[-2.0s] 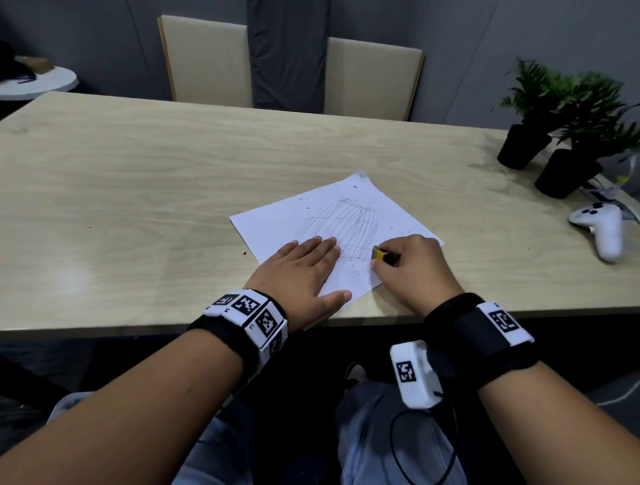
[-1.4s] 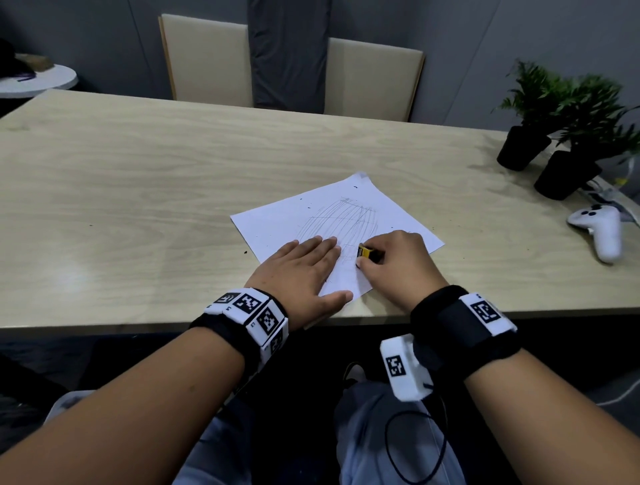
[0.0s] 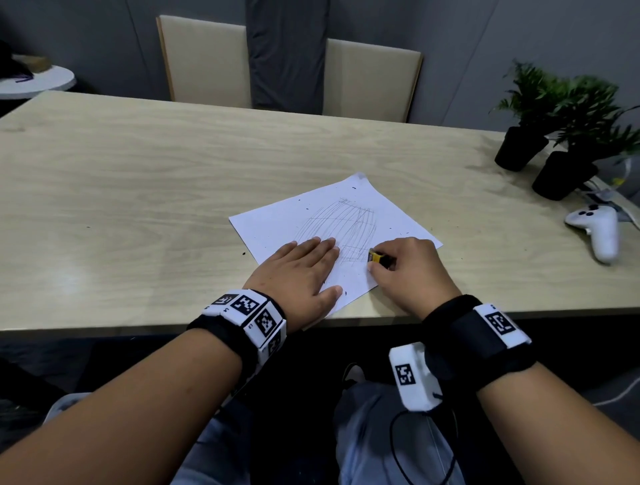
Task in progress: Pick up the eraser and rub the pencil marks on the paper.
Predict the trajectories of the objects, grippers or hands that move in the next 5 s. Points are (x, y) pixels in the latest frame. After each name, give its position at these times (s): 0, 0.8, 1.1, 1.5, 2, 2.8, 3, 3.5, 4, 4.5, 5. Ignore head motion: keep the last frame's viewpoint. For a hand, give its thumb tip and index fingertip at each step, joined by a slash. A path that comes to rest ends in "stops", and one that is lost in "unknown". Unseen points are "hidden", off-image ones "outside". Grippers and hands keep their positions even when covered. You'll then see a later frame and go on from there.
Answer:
eraser with yellow and black sleeve: (379, 258) (373, 260) (380, 261) (379, 266) (379, 269) (361, 264) (388, 249) (372, 262) (376, 267) (394, 260) (397, 249)
left hand: (341, 281)/(339, 238) (337, 284)/(339, 240) (336, 283)/(338, 240) (337, 281)/(339, 239) (331, 282)/(339, 240) (324, 277)/(339, 241) stops
right hand: (376, 262)/(388, 272) (368, 264)/(378, 273) (374, 266)/(383, 274) (374, 271)/(383, 280) (375, 272)/(384, 281) (351, 270)/(367, 283) (382, 254)/(398, 266) (369, 268)/(387, 278) (370, 274)/(385, 282) (391, 265)/(411, 273) (395, 255)/(416, 264)

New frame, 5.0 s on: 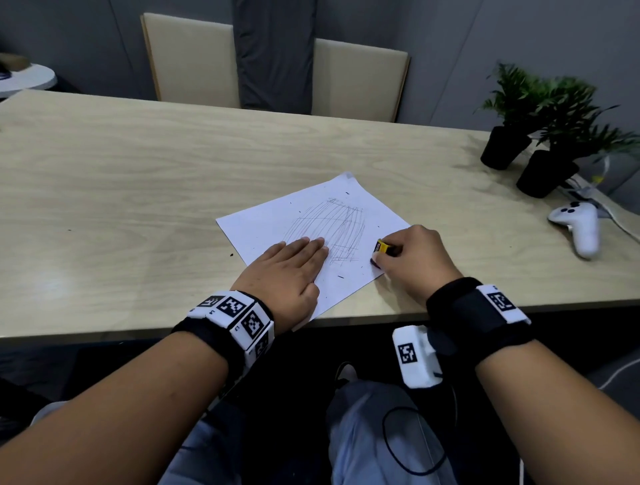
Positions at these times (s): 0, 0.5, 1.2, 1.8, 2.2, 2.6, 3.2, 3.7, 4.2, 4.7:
white paper with pencil sketch: (322, 231) (322, 231) (322, 231) (322, 231) (322, 231) (322, 231) (335, 236) stops
eraser with yellow and black sleeve: (385, 248) (386, 246) (342, 262) (353, 244) (351, 248) (357, 251) (370, 254) (364, 248) (356, 245) (321, 255)
left hand: (312, 276)/(328, 240) (310, 278)/(328, 240) (317, 279)/(325, 239) (316, 280)/(323, 239) (317, 280)/(324, 240) (315, 280)/(323, 240) (324, 282)/(318, 232) (334, 286)/(320, 236) (335, 287)/(318, 234) (336, 291)/(315, 234)
right hand: (384, 254)/(404, 262) (383, 251)/(402, 258) (337, 269)/(356, 279) (348, 249)/(359, 258) (346, 252)/(362, 263) (353, 255)/(370, 266) (364, 262)/(376, 267) (359, 255)/(376, 262) (353, 250)/(369, 257) (323, 256)/(334, 270)

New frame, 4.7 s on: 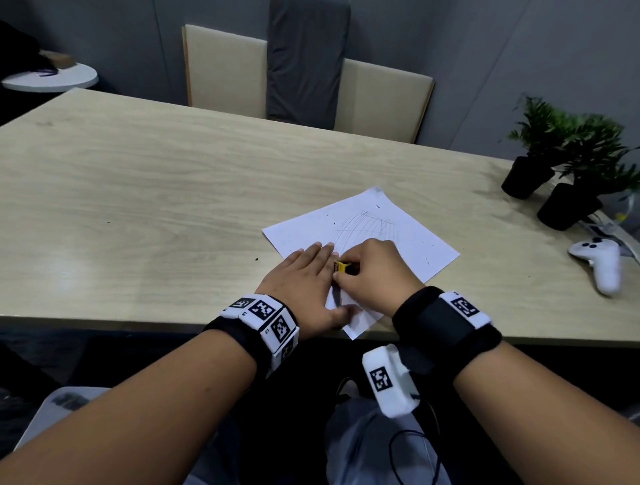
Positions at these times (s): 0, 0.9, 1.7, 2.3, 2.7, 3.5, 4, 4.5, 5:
eraser with yellow and black sleeve: (343, 267) (355, 265) (339, 256) (343, 264) (337, 260) (331, 245) (333, 251) stops
left hand: (354, 304)/(337, 246) (356, 305)/(327, 243) (356, 307)/(317, 239) (356, 309)/(318, 239) (357, 309)/(319, 238) (356, 308)/(315, 236) (356, 308)/(315, 236) (356, 308)/(315, 236) (346, 288)/(314, 237)
right hand: (344, 269)/(355, 284) (353, 273)/(357, 276) (340, 267)/(330, 265) (344, 273)/(334, 274) (338, 269)/(331, 269) (332, 250)/(323, 251) (335, 261)/(327, 263) (334, 251)/(327, 251) (337, 258)/(328, 259)

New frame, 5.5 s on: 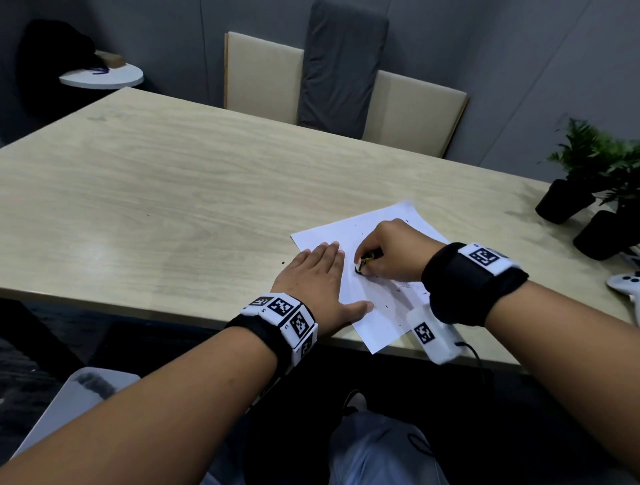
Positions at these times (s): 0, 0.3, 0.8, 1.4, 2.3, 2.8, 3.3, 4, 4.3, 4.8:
eraser with yellow and black sleeve: (366, 260) (361, 249) (361, 248) (369, 260) (356, 249) (359, 244) (360, 241) (365, 252) (358, 238) (356, 252)
right hand: (366, 266)/(357, 265) (361, 254)/(351, 252) (362, 254)/(353, 253) (368, 266)/(356, 262) (359, 252)/(348, 252) (363, 251)/(352, 252) (360, 246)/(350, 246) (367, 260)/(357, 257) (356, 243)/(350, 241) (359, 258)/(348, 257)

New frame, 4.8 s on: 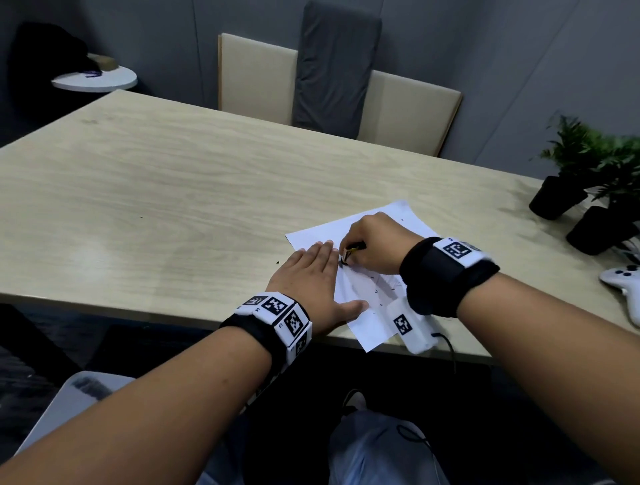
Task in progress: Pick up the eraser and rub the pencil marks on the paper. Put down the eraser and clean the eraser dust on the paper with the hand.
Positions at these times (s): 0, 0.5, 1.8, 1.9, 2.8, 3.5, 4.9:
eraser with yellow and black sleeve: (350, 251) (360, 247) (383, 276) (363, 255) (387, 262) (429, 269) hidden
right hand: (353, 257)/(342, 256) (365, 253)/(353, 252) (390, 281)/(374, 283) (369, 263)/(356, 263) (389, 267)/(388, 266) (423, 274)/(420, 274) (389, 293)/(386, 296)

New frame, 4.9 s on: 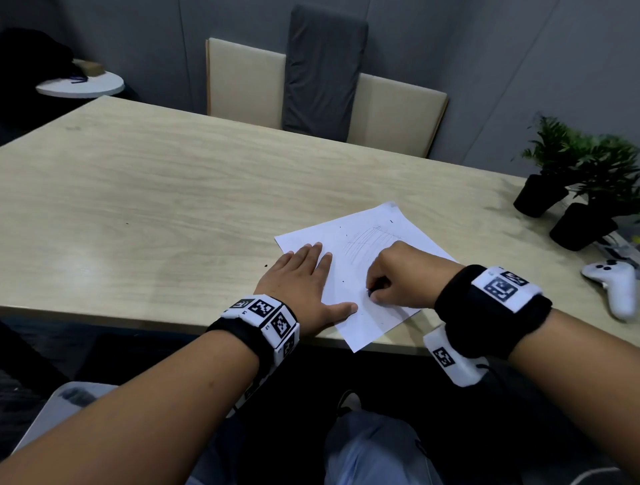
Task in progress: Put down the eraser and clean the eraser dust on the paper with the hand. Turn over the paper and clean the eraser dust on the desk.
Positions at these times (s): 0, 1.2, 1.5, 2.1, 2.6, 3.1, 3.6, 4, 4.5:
white paper with pencil sketch: (366, 264) (366, 264) (366, 264) (366, 264) (366, 264) (366, 264) (365, 265) (348, 278) (347, 278)
small black eraser piece: (372, 291) (374, 277) (368, 279) (381, 285) (388, 287) (391, 279) (391, 279) (377, 290) (376, 293)
right hand: (377, 293)/(374, 296) (378, 275)/(374, 275) (374, 276)/(374, 274) (387, 282)/(391, 286) (392, 283)/(395, 286) (399, 275)/(398, 280) (398, 279)/(398, 282) (381, 291)/(381, 291) (378, 290)/(376, 292)

